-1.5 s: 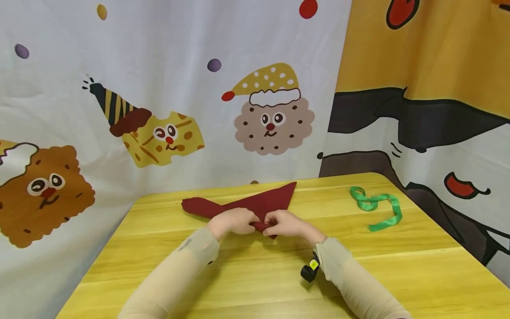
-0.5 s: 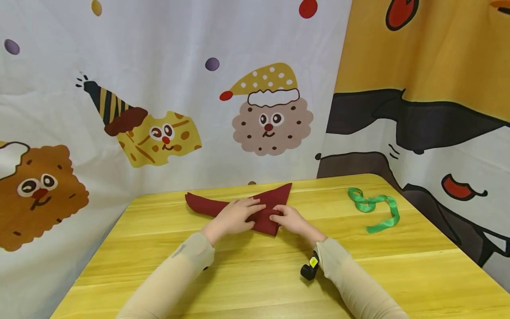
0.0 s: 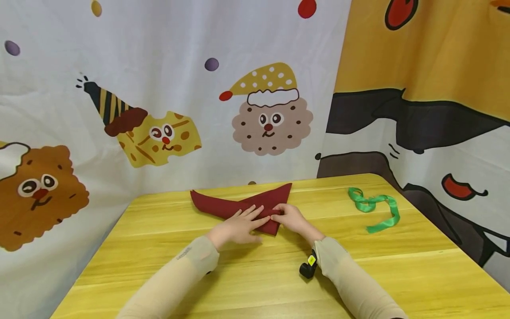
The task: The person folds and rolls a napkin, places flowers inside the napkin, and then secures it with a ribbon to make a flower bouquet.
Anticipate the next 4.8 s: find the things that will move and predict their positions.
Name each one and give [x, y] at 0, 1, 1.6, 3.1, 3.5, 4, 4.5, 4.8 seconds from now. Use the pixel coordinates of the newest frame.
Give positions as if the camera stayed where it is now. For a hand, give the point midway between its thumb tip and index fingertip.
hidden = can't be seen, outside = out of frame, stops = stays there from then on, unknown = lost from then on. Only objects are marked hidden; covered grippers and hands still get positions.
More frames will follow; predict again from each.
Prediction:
right hand: [272, 215] [272, 232] [270, 233] [271, 233] [273, 234] [274, 230] [276, 227] [278, 224]

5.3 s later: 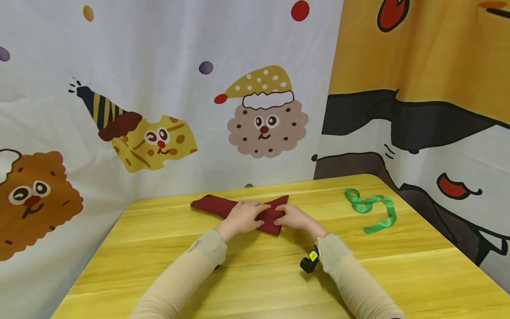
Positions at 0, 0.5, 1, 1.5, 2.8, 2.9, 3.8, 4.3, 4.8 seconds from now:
left hand: [269, 215] [272, 221] [273, 224] [274, 225] [271, 226] stops
right hand: [275, 221] [276, 217] [278, 215] [277, 219] [274, 229] stops

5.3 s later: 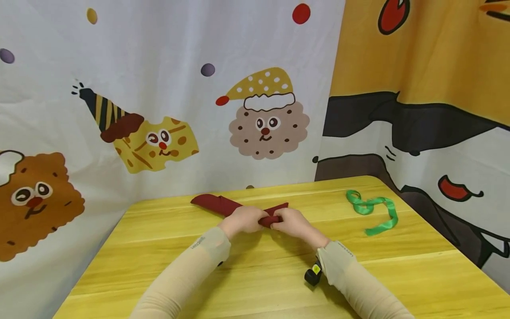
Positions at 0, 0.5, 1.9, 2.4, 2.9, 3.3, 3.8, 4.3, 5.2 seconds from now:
dark red cloth napkin: [234, 207] [237, 206] [247, 202] [247, 202] [247, 202] [247, 202] [245, 203] [241, 206] [244, 208]
left hand: [268, 227] [272, 214] [280, 221] unknown
right hand: [276, 227] [275, 218] [283, 210] [286, 211] [281, 223] [282, 222] [282, 224] [282, 225] [283, 218]

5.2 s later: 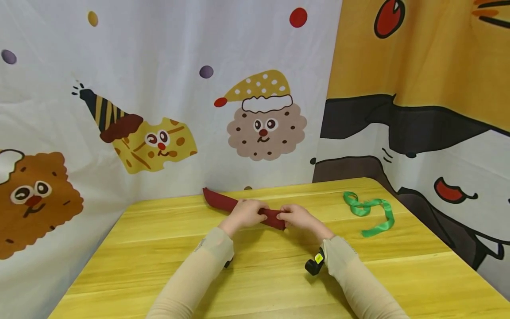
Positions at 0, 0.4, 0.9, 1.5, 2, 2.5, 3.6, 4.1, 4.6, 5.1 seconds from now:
dark red cloth napkin: [241, 208] [243, 206] [245, 203] [247, 204] [248, 204] [248, 205] [247, 217] [246, 221] [245, 227] [246, 229]
right hand: [280, 219] [283, 214] [284, 212] [284, 211] [284, 215] [284, 218] [279, 241] [274, 254] [268, 263] [268, 265]

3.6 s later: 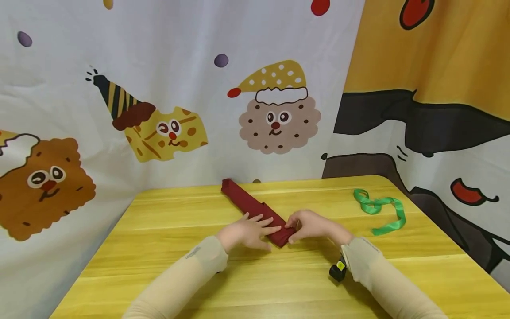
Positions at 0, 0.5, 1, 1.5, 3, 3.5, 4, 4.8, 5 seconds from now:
dark red cloth napkin: [257, 211] [256, 215] [254, 221] [255, 225] [263, 231] [263, 232] [269, 233] stops
right hand: [289, 236] [284, 249] [278, 258] [278, 260] [275, 280] [277, 273] [316, 232] [394, 221] [393, 228]

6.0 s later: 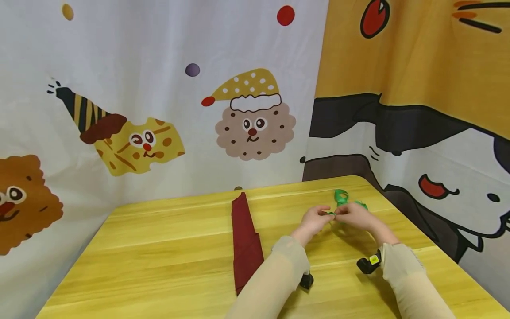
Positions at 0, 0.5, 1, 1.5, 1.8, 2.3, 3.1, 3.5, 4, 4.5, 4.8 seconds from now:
green satin ribbon: [344, 205] [338, 209] [335, 211] [314, 205] [299, 205] [282, 208] [258, 214] [248, 214] [240, 228] stops
left hand: [334, 212] [327, 207] [317, 208] [286, 199] [266, 199] [232, 209] [185, 220] [166, 224] [149, 241] [148, 247] [147, 249]
right hand: [336, 219] [328, 214] [325, 214] [308, 207] [300, 207] [292, 211] [293, 210] [297, 209] [309, 219] [322, 217] [330, 215]

